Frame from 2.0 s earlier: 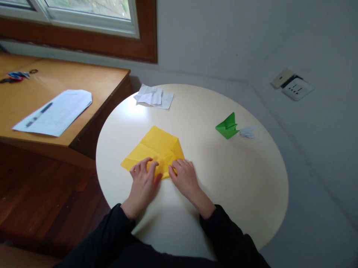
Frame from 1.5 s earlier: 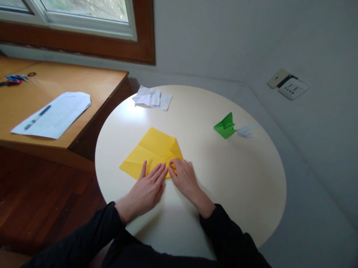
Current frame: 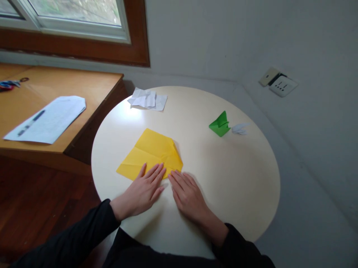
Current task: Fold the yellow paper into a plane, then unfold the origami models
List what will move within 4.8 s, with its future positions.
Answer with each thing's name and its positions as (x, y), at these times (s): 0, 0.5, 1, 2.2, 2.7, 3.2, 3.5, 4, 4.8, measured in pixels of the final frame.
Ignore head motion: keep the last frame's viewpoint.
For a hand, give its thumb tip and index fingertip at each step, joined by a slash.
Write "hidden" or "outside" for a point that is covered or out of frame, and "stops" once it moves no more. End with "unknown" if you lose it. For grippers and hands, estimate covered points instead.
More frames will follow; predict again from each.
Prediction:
yellow paper sheet: (151, 156) (151, 155) (152, 154) (167, 156) (167, 157) (166, 156) (166, 154) (166, 153) (165, 149)
left hand: (164, 188)/(167, 171) (164, 191)/(167, 172) (163, 189)/(169, 172) (158, 181)/(163, 172) (160, 180)/(162, 170) (159, 175)/(161, 169) (158, 175)/(161, 172) (158, 175)/(163, 173) (159, 166)/(159, 170)
right hand: (176, 188)/(167, 176) (171, 187)/(166, 176) (178, 181)/(170, 171) (185, 176)/(175, 168) (182, 178)/(176, 168) (180, 175)/(176, 169) (182, 172)/(175, 168) (182, 170)/(175, 167) (180, 164)/(179, 168)

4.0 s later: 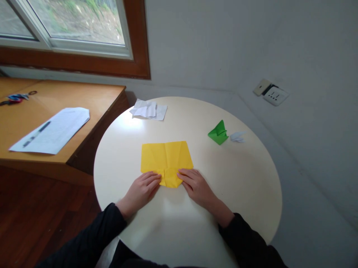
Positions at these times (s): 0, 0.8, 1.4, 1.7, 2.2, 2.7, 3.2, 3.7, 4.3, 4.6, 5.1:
left hand: (160, 184)/(165, 182) (160, 175)/(160, 180) (158, 168)/(156, 178) (159, 166)/(158, 174) (159, 166)/(159, 168) stops
right hand: (183, 180)/(176, 176) (181, 173)/(180, 177) (179, 166)/(182, 174) (179, 165)/(182, 172) (179, 165)/(179, 166) (179, 165)/(178, 164) (179, 165)/(178, 164) (180, 166)/(178, 165) (180, 165)/(178, 165) (179, 165)/(178, 165) (179, 165)/(180, 164)

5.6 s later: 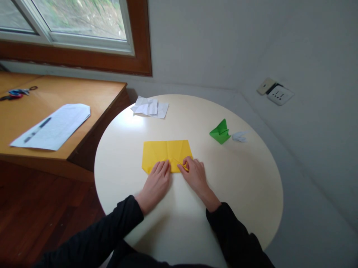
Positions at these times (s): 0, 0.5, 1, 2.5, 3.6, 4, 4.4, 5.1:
yellow paper sheet: (167, 156) (168, 157) (167, 157) (165, 160) (175, 163) stops
left hand: (166, 175)/(172, 166) (179, 185)/(177, 169) (179, 185)/(178, 168) (163, 192)/(166, 183) (167, 191)/(170, 177) (163, 184)/(169, 178) (160, 187)/(168, 182) (153, 170)/(156, 175)
right hand: (180, 164)/(183, 166) (182, 164)/(183, 165) (183, 163)/(183, 164) (185, 181)/(175, 174) (175, 187)/(170, 183) (174, 186)/(172, 183) (195, 175)/(190, 168) (190, 163)/(194, 149)

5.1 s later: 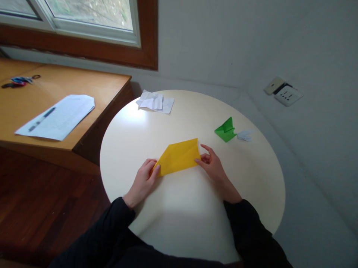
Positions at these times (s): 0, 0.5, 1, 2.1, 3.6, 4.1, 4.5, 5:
yellow paper sheet: (179, 157) (178, 160) (178, 160) (179, 169) (164, 184) (159, 184) stops
left hand: (160, 164)/(162, 170) (157, 166)/(155, 169) (157, 167)/(155, 170) (159, 176)/(168, 169) (180, 178)/(180, 166) (173, 188)/(180, 173) (161, 190)/(173, 180) (142, 186)/(144, 187)
right hand: (195, 159)/(200, 145) (194, 159)/(195, 147) (195, 159)/(195, 147) (195, 180)/(198, 162) (188, 180)/(178, 172) (183, 179)/(178, 174) (177, 175)/(176, 178) (175, 176)/(174, 176)

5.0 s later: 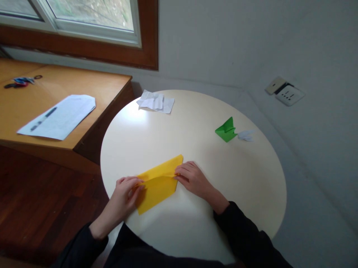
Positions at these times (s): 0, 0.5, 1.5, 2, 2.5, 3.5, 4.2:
left hand: (142, 185)/(144, 187) (138, 184)/(138, 187) (135, 191)/(142, 188) (140, 181)/(138, 186) (140, 179)/(137, 186) (141, 177)/(139, 184) (173, 179)/(174, 164)
right hand: (175, 176)/(174, 176) (175, 170)/(176, 175) (181, 170)/(178, 173) (178, 166)/(179, 170) (178, 165)/(178, 168) (177, 164)/(178, 169) (182, 162)/(181, 166)

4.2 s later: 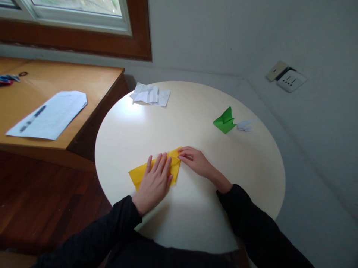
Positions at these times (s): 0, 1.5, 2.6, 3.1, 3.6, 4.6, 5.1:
left hand: (170, 174)/(171, 158) (171, 165)/(171, 168) (169, 161)/(169, 163) (165, 157)/(168, 151) (176, 183)/(174, 164) stops
right hand: (179, 157)/(178, 160) (182, 162)/(182, 160) (180, 162)/(181, 165) (179, 162)/(181, 164) (180, 162)/(181, 164) (182, 163)/(177, 163) (189, 172)/(176, 161)

